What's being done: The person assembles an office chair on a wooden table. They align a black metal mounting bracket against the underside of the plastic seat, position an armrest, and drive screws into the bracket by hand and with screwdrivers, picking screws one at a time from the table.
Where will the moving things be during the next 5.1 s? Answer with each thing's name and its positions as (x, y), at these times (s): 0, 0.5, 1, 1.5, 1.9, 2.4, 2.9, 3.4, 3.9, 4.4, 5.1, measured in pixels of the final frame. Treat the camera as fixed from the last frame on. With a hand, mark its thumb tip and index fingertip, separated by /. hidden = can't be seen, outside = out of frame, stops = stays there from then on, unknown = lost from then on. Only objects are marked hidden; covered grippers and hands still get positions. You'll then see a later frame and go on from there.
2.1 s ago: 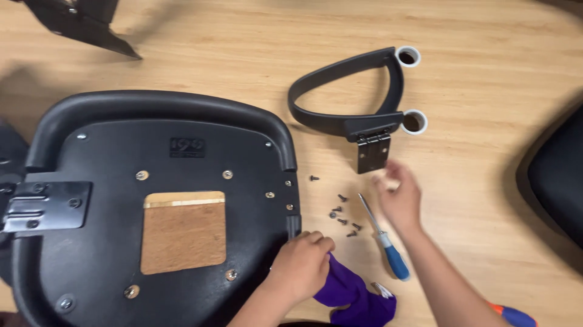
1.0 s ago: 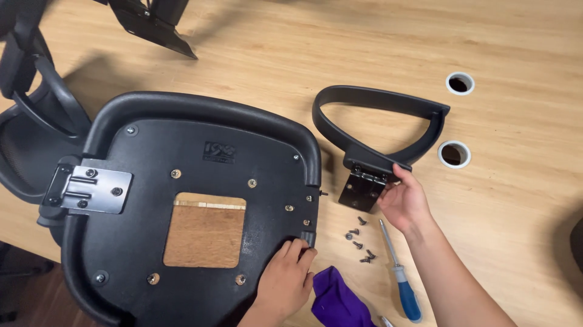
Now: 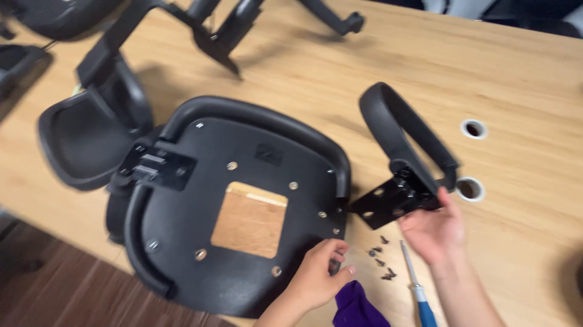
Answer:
black plastic chair seat: (244, 202) (244, 202) (244, 202) (244, 202) (246, 210) (248, 207) (247, 198) (251, 192) (254, 177) (253, 173) (268, 182)
black loop armrest with metal bracket: (412, 174) (414, 198) (429, 200) (430, 170) (441, 170) (427, 179) (428, 179) (414, 172) (399, 174) (398, 181) (398, 188)
left hand: (353, 271)/(347, 248) (370, 231)/(373, 225) (380, 216)/(379, 207) (369, 236)/(357, 223) (337, 267)/(337, 257) (342, 271)/(341, 259) (337, 214)/(340, 205) (339, 164)/(347, 153) (346, 166)/(330, 146) (368, 121)/(363, 117) (336, 161)/(320, 143)
right hand: (442, 188)/(420, 176) (442, 220)/(414, 209) (434, 204)/(431, 192) (449, 177)/(430, 165) (466, 177)/(441, 166) (438, 176)/(428, 169) (461, 161)/(430, 168) (445, 144)/(417, 160) (423, 146)/(397, 165) (417, 152)/(393, 171) (417, 159)/(396, 171)

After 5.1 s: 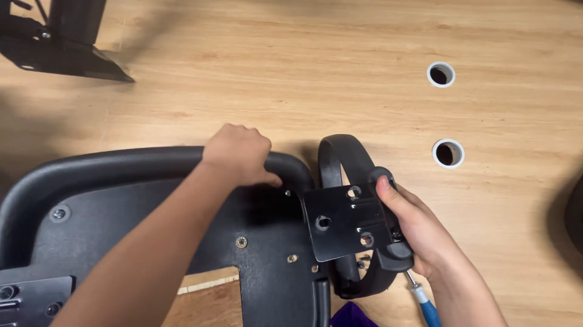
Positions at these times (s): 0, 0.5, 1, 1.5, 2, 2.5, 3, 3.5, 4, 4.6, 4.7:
black plastic chair seat: (187, 259) (153, 298) outside outside outside (167, 323) (174, 305) (153, 300) (201, 294) outside outside
black loop armrest with metal bracket: (366, 220) (361, 262) (378, 310) (363, 323) (343, 321) (333, 305) (331, 309) (314, 308) (311, 289) outside outside
left hand: (278, 191)/(251, 167) (284, 189)/(263, 125) (292, 214)/(266, 144) (287, 236)/(261, 162) (268, 239)/(245, 187) outside outside outside outside outside outside
right hand: (384, 178)/(358, 185) (384, 228)/(353, 238) (379, 298)/(372, 256) (363, 325)/(367, 283) outside/(337, 290) (327, 312)/(324, 275) (330, 315)/(327, 274) (316, 303)/(296, 284) (312, 285)/(296, 291) outside outside

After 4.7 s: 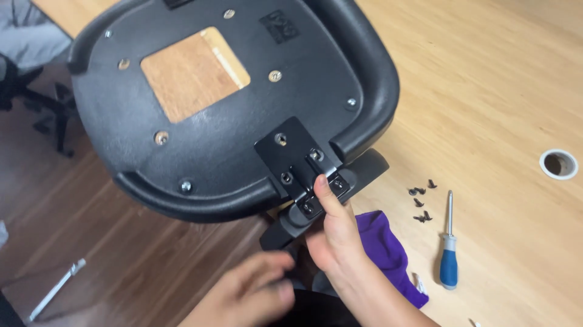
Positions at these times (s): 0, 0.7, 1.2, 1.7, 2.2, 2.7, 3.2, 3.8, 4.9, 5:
black plastic chair seat: (232, 89) (242, 98) (241, 68) (246, 70) (222, 70) (227, 70) (229, 81) (235, 78) (236, 72) (237, 72)
black loop armrest with metal bracket: (312, 186) (332, 212) (324, 219) (315, 224) (328, 214) (305, 212) (321, 238) (322, 240) (324, 220) (325, 220)
left hand: (266, 260)/(268, 249) (401, 159)/(415, 118) (458, 129)/(412, 106) (358, 156)/(409, 114) (367, 126)/(385, 70) (333, 129)/(386, 88) (350, 138)/(389, 87) (348, 138)/(385, 91) (342, 139)/(378, 91) (343, 139)/(378, 92)
right hand: (324, 177)/(313, 166) (343, 203)/(338, 192) (331, 206)/(354, 195) (318, 215)/(345, 206) (334, 202)/(345, 195) (304, 204)/(335, 191) (320, 227)/(355, 216) (320, 236)/(386, 236) (331, 221)/(383, 196) (348, 223)/(396, 199)

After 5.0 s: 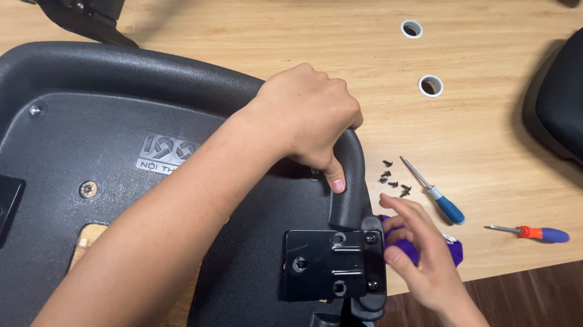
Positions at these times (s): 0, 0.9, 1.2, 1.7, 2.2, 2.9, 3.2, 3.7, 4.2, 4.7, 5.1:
black loop armrest with metal bracket: (357, 265) (351, 267) (354, 259) (354, 259) (354, 259) (354, 259) (354, 259) (359, 260) (352, 277) (366, 280) (366, 279)
small black screw: (383, 180) (383, 180) (383, 180) (383, 180) (381, 184) (355, 233) (352, 233) (352, 238) (342, 249) (360, 253) (360, 249)
left hand: (333, 199)/(322, 138) (329, 197)/(318, 138) (328, 196)/(317, 138) (326, 195)/(316, 135) (327, 196)/(311, 138) (329, 194)/(322, 135) (330, 196)/(321, 137) (331, 191)/(335, 128) (332, 187)/(335, 124) (341, 181)/(326, 124) (344, 181)/(332, 122)
right hand: (380, 253)/(382, 200) (361, 267)/(371, 213) (383, 237)/(374, 202) (392, 182)/(389, 174) (375, 190)/(378, 185) (357, 241)/(363, 229) (356, 245)/(359, 230) (358, 245)/(359, 235) (344, 255)/(353, 246) (362, 259)/(367, 245) (362, 253)/(366, 243)

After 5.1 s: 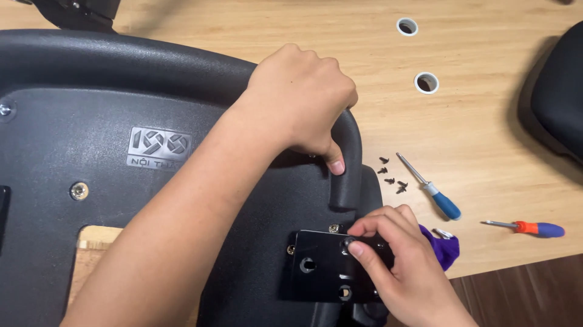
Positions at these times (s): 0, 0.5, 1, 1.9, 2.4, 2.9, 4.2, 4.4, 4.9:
black plastic chair seat: (162, 223) (182, 213) (178, 212) (180, 211) (176, 210) (154, 212) (177, 214) (165, 208) (172, 205)
black loop armrest with metal bracket: (353, 271) (350, 254) (341, 251) (330, 250) (331, 250) (345, 255) (365, 217) (355, 218) (352, 219)
small black screw: (348, 242) (343, 229) (339, 225) hidden hidden hidden hidden hidden (341, 191)
left hand: (334, 176)/(321, 117) (338, 182)/(329, 132) (334, 176)/(325, 125) (335, 179)/(328, 126) (331, 175)/(324, 122) (379, 116)/(333, 103) (174, 103)/(130, 62) (286, 106)/(249, 55) (305, 126)/(264, 87)
right hand: (353, 248)/(357, 238) (348, 234)/(354, 223) (351, 233)/(352, 223) (340, 229)/(349, 224) (339, 232)/(346, 219) (320, 232)/(331, 155) (342, 193)/(350, 129) (331, 198)/(342, 132) (337, 201)/(361, 136)

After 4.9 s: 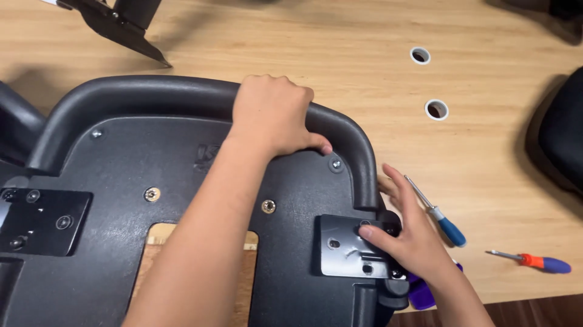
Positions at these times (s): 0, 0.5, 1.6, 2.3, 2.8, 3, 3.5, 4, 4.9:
black loop armrest with metal bracket: (375, 251) (370, 250) (358, 244) stops
left hand: (331, 155)/(292, 116) (330, 151)/(292, 116) (334, 147)/(296, 109) stops
right hand: (360, 230)/(386, 166) (373, 233)/(369, 218) (367, 233)/(369, 222) (364, 224)/(377, 224) (361, 220)/(377, 223) (358, 216)/(378, 216) (356, 216)/(374, 218) (366, 223)/(373, 213) (368, 228)/(374, 218)

